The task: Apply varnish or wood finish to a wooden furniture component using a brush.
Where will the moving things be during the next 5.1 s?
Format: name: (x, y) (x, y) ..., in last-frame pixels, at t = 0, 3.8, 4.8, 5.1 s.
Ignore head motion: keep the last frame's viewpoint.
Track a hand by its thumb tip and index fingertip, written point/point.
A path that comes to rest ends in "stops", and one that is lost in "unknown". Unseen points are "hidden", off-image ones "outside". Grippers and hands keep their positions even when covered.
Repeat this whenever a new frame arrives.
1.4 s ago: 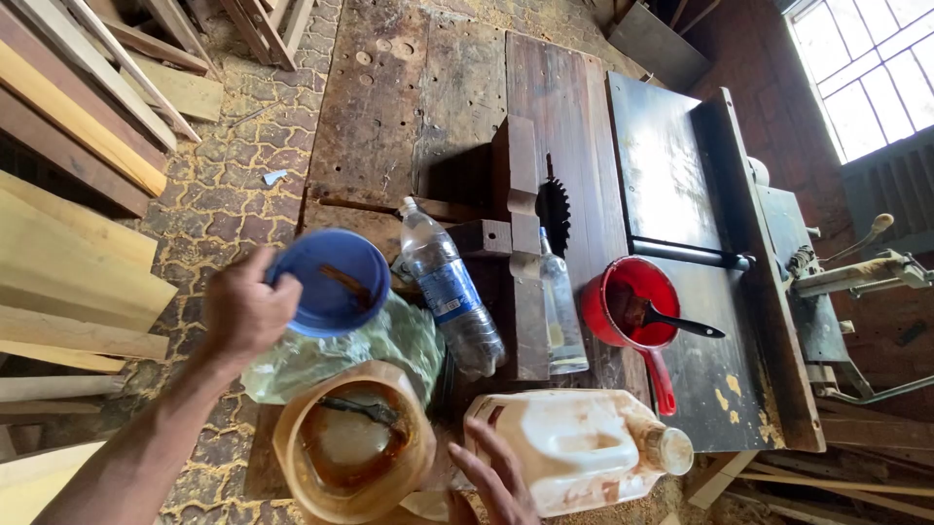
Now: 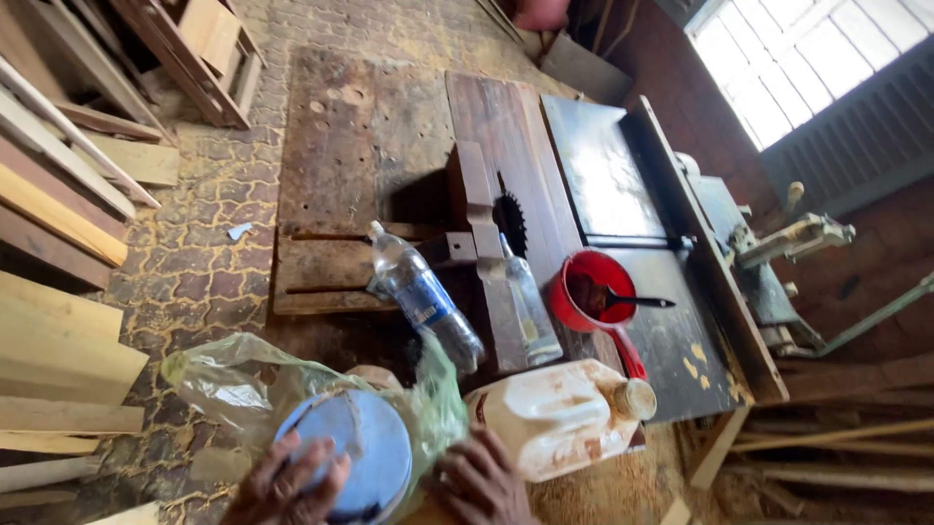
round blue plastic lid: (344, 452) (282, 410) stops
translucent green plastic bag: (328, 397) (362, 397) stops
stained white plastic jug: (555, 419) hidden (577, 401) (586, 413)
stained white screw cap: (636, 400) hidden (668, 370) (660, 357)
red plastic scoop with handle: (593, 292) (651, 348) (614, 347) (614, 347)
black-handled paintbrush: (623, 299) (674, 348) (664, 350) (664, 350)
right hand: (428, 480)/(425, 474) (686, 385)/(671, 358) (629, 404)/(618, 370) (631, 380)/(639, 352)

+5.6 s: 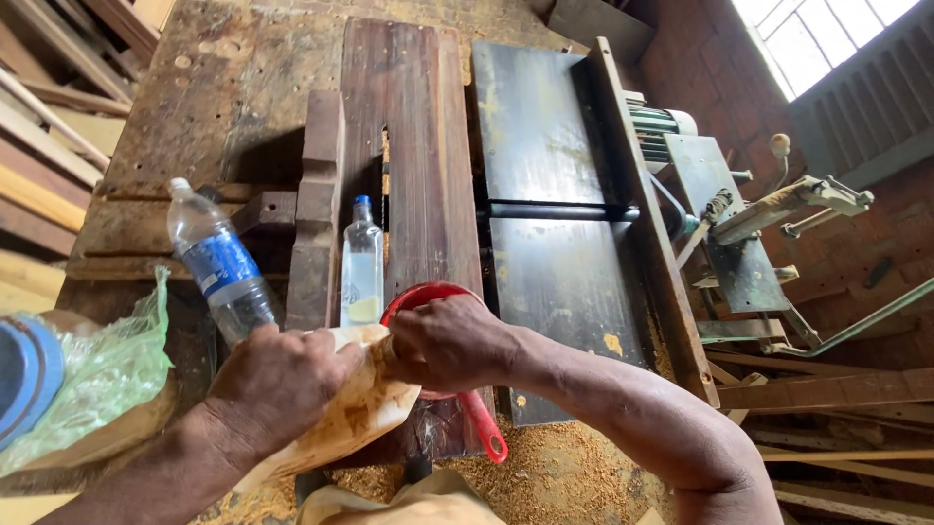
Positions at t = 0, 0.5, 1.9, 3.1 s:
stained white plastic jug: (324, 408) (312, 405) (305, 392) (308, 392)
stained white screw cap: (395, 350) (419, 355) (472, 324) (433, 337)
left hand: (325, 356)/(330, 350) (344, 354)/(335, 349) (335, 357)/(336, 348) (345, 356)/(339, 348)
right hand: (391, 379)/(407, 355) (409, 389)/(405, 334) (469, 345)/(467, 301) (436, 364)/(421, 319)

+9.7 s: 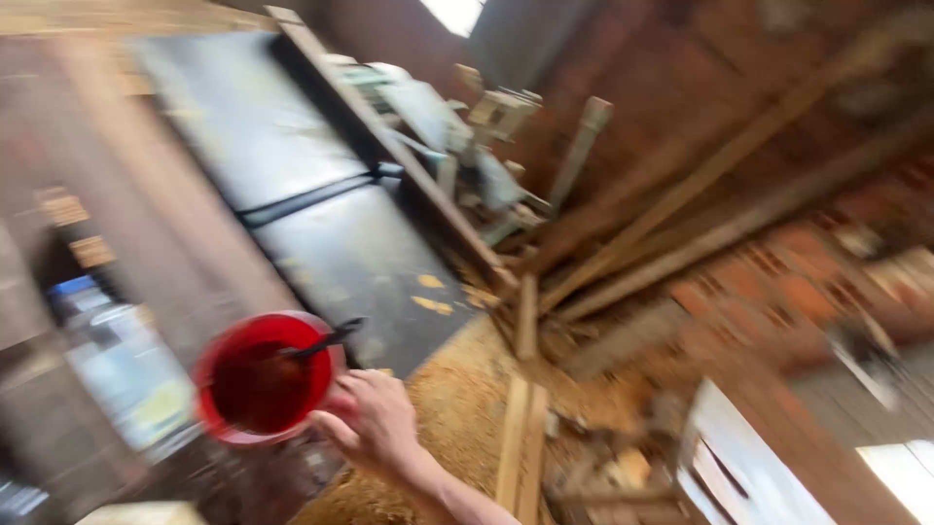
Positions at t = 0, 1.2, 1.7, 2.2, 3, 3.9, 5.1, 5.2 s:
red plastic scoop with handle: (267, 378) hidden hidden hidden outside outside outside outside
black-handled paintbrush: (309, 350) hidden hidden outside outside outside outside outside

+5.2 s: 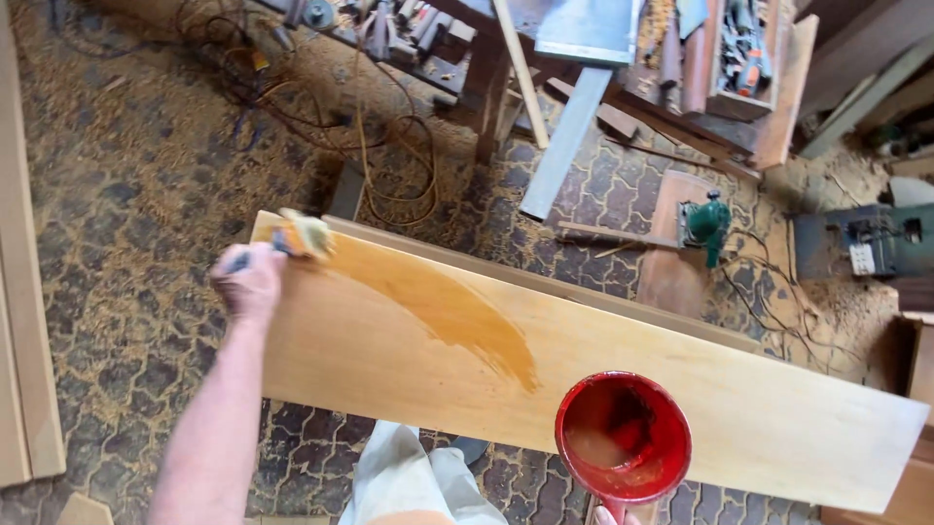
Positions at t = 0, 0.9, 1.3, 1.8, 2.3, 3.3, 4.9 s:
red plastic scoop with handle: (622, 437) (623, 421) (640, 442) (671, 435) (604, 404) (601, 407) hidden
black-handled paintbrush: (283, 242) (456, 404) (322, 246) (482, 342) (489, 377) (567, 447) (375, 408)
left hand: (272, 252)/(271, 264) (454, 407)/(449, 412) (356, 251)/(357, 269) (478, 339)/(480, 346) (481, 388)/(474, 392) (569, 462)/(564, 451) (369, 423)/(368, 426)
right hand: (599, 496)/(598, 500) (599, 494)/(597, 496) (613, 510)/(609, 516) (658, 492)/(656, 490) (613, 474)/(612, 476) (601, 475)/(599, 482) unknown

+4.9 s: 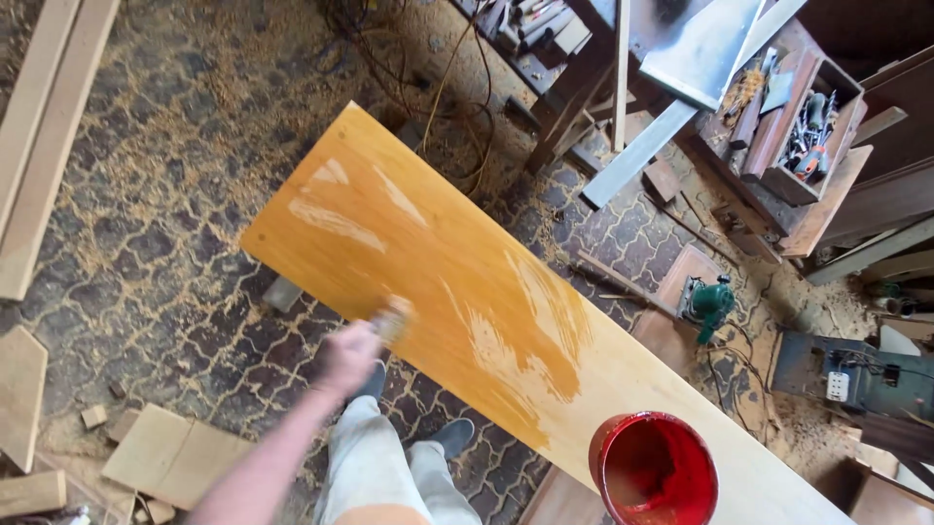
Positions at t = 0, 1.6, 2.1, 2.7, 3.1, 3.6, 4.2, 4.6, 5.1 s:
red plastic scoop with handle: hidden hidden hidden outside outside (633, 512) (623, 490) outside outside
black-handled paintbrush: (382, 325) (360, 131) (543, 273) (486, 249) (651, 450) (375, 265) (296, 278) (473, 390) outside
left hand: (372, 336)/(369, 339) (348, 126)/(341, 144) (557, 297)/(551, 302) (494, 259)/(485, 277) (645, 456)/(635, 455) (386, 289)/(383, 304) (321, 333)/(324, 325) (473, 418)/(465, 421) outside

